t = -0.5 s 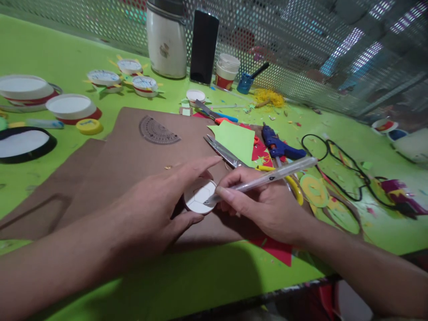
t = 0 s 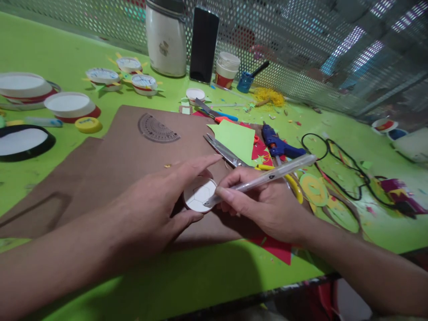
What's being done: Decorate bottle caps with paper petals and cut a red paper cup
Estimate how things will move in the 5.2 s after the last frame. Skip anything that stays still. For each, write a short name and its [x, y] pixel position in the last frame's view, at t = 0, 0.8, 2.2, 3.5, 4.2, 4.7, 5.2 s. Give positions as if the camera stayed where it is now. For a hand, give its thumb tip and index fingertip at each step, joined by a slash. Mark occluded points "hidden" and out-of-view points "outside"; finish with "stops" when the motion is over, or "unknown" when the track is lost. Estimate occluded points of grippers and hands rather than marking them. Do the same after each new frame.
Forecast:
clear gray pen: [262, 180] [259, 178] [262, 177] [261, 178] [262, 170] [261, 172] [263, 174]
right hand: [218, 195]/[219, 201] [219, 191]/[223, 198] [219, 190]/[219, 196] [219, 195]/[222, 201] [222, 182]/[226, 191] [221, 184]/[224, 191] [221, 187]/[221, 192]

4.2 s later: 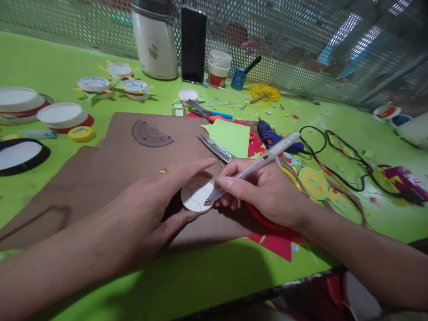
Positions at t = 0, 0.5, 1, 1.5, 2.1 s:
left hand: [201, 207]/[214, 162] [200, 212]/[206, 159] [200, 207]/[208, 159] [202, 207]/[208, 160] [204, 207]/[210, 162]
right hand: [215, 183]/[220, 192] [214, 185]/[218, 192] [214, 188]/[215, 193] [213, 190]/[215, 195] [213, 192]/[214, 197]

